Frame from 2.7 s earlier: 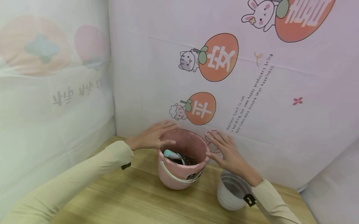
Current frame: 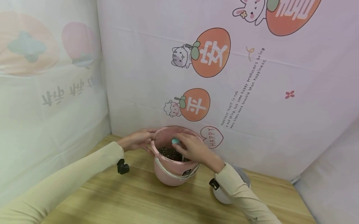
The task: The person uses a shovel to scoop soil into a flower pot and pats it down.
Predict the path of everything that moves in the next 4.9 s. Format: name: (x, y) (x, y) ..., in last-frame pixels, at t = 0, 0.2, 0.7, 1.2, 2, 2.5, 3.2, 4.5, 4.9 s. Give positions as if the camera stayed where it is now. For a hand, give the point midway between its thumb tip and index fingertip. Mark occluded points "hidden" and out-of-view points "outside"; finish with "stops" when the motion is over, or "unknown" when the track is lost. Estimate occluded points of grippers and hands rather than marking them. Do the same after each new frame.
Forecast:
small blue garden shovel: (181, 151) (184, 148) (188, 147) (191, 149) (190, 150) (188, 149) (186, 146) (180, 149) (183, 149)
right hand: (176, 143) (181, 141) (188, 136) (197, 141) (197, 147) (197, 146) (194, 144) (188, 147) (190, 146)

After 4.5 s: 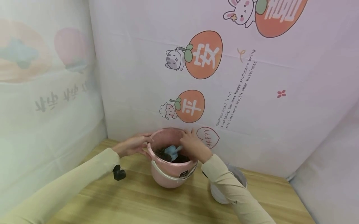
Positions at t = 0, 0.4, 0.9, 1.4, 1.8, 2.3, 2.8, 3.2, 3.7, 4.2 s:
small blue garden shovel: (176, 150) (180, 151) (175, 153) (173, 156) (173, 155) (172, 156) (172, 155) (173, 153) (172, 152) (176, 147)
right hand: (184, 148) (186, 147) (184, 148) (182, 156) (181, 155) (178, 158) (178, 156) (181, 153) (182, 152) (186, 146)

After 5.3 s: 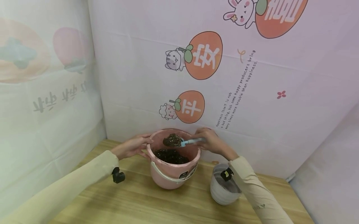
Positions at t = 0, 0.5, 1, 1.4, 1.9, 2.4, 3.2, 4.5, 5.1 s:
small blue garden shovel: (184, 143) (190, 143) (196, 142) (203, 143) (214, 143) (227, 150) (240, 166) (238, 169) (233, 164)
light grey flower pot: (227, 185) (227, 185) (227, 185) (227, 185) (227, 185) (227, 185) (227, 185) (230, 182) (226, 176)
right hand: (195, 143) (201, 143) (208, 142) (215, 143) (225, 145) (239, 152) (252, 166) (249, 167) (245, 163)

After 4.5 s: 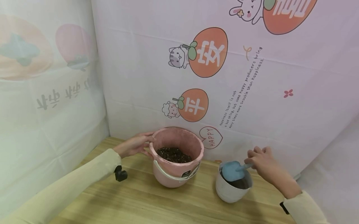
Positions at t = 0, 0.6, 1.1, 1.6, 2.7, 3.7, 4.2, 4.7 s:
small blue garden shovel: (242, 169) (237, 164) (241, 155) (238, 141) (213, 130) (189, 142) stops
light grey flower pot: (233, 182) (230, 176) stops
right hand: (253, 167) (249, 163) (259, 151) (257, 141) (229, 128) (197, 137) (193, 133) (196, 132)

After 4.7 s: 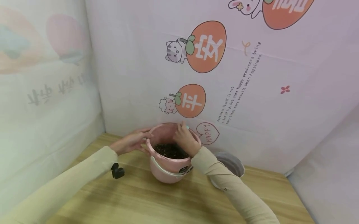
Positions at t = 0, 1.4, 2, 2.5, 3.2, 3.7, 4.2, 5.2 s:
small blue garden shovel: (184, 138) (179, 150) (179, 150) (175, 149) (177, 144) (180, 139) (184, 138) (194, 136)
right hand: (193, 129) (185, 146) (189, 145) (184, 147) (186, 143) (189, 139) (192, 139) (203, 138)

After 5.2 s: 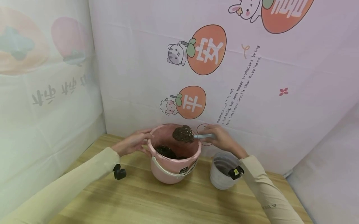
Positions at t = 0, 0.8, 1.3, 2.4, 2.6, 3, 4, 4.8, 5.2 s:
small blue garden shovel: (195, 136) (207, 135) (215, 136) (234, 148) (238, 152) (242, 156) (242, 156) (237, 148) (232, 136)
right hand: (203, 138) (217, 138) (224, 139) (243, 151) (247, 155) (251, 158) (253, 153) (250, 145) (247, 137)

